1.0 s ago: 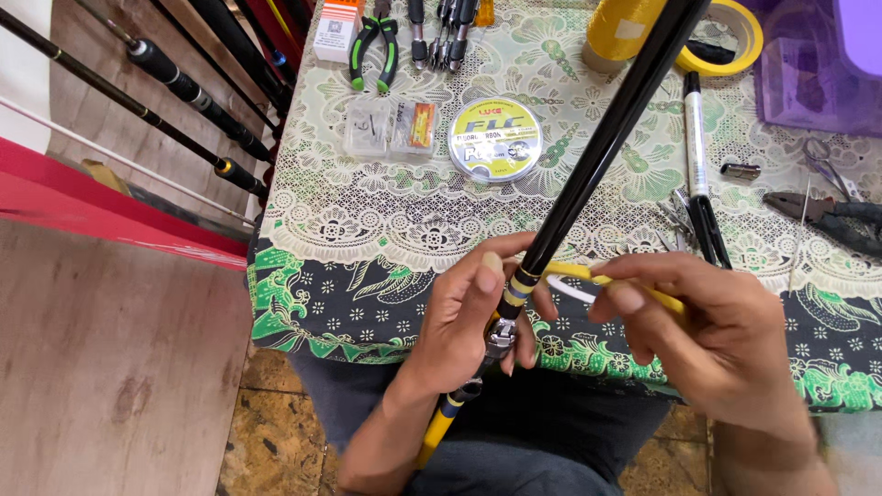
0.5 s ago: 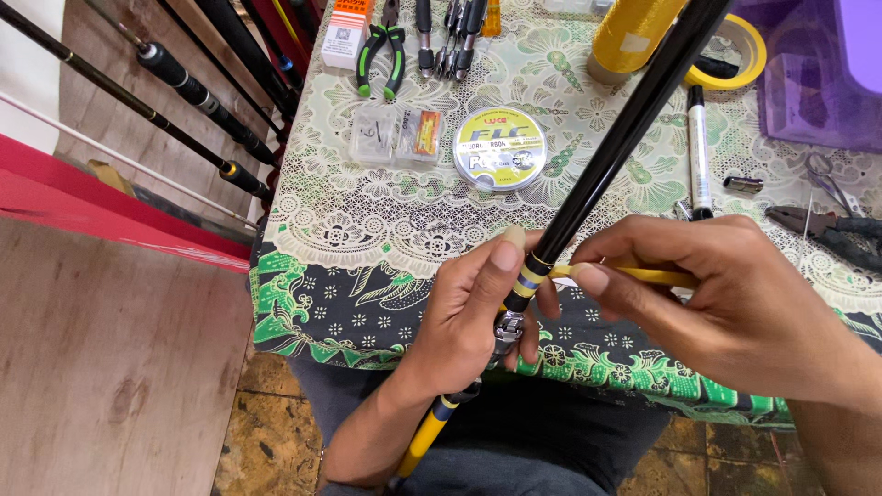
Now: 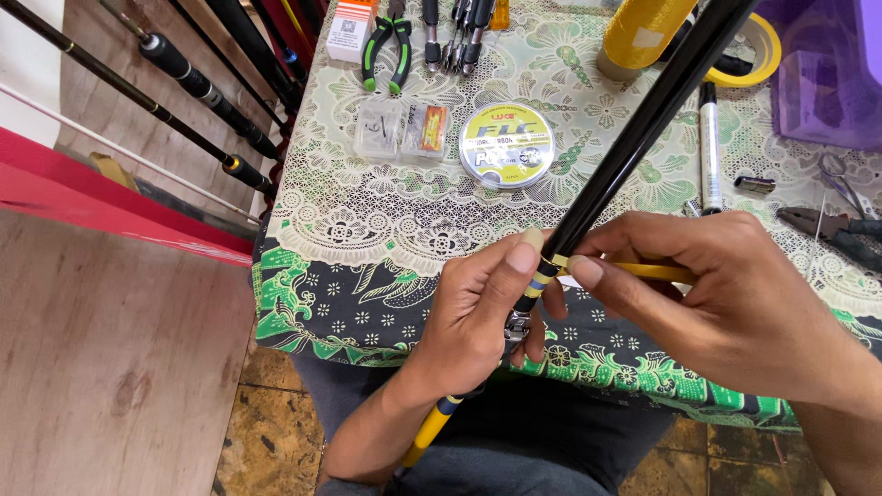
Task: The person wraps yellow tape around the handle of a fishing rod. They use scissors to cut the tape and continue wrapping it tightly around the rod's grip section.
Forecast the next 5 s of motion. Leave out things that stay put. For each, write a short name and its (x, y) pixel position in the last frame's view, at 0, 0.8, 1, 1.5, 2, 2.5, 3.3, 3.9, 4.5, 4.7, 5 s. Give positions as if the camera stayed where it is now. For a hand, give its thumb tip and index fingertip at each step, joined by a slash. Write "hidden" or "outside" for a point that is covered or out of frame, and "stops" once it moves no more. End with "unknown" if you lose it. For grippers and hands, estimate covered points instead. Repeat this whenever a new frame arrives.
black fishing rod with yellow handle: (575, 220) (585, 216) (585, 217) (583, 223) (581, 227) (588, 240) (593, 246) (587, 239) (612, 250) stops
thin yellow tape roll: (639, 273) (648, 271) (648, 272) (648, 277) (647, 284) (652, 280) (653, 284) (659, 288) (668, 291) stops
left hand: (529, 250)/(576, 239) (553, 261)/(581, 245) (554, 260)/(584, 246) (555, 261)/(584, 244) (554, 266)/(581, 249) (550, 272)/(596, 263) (562, 294)/(574, 273) (582, 323)/(543, 302) (593, 328)/(559, 304) (592, 328)/(569, 312) (587, 323)/(567, 316)
right hand: (579, 273)/(579, 289) (582, 277)/(579, 287) (583, 277)/(580, 284) (585, 280)/(580, 292) (582, 284)/(578, 281) (616, 300)/(628, 327) (619, 297)/(644, 334) (628, 303)/(660, 350) (630, 306)/(659, 346) (633, 303)/(670, 350) (633, 305)/(678, 356)

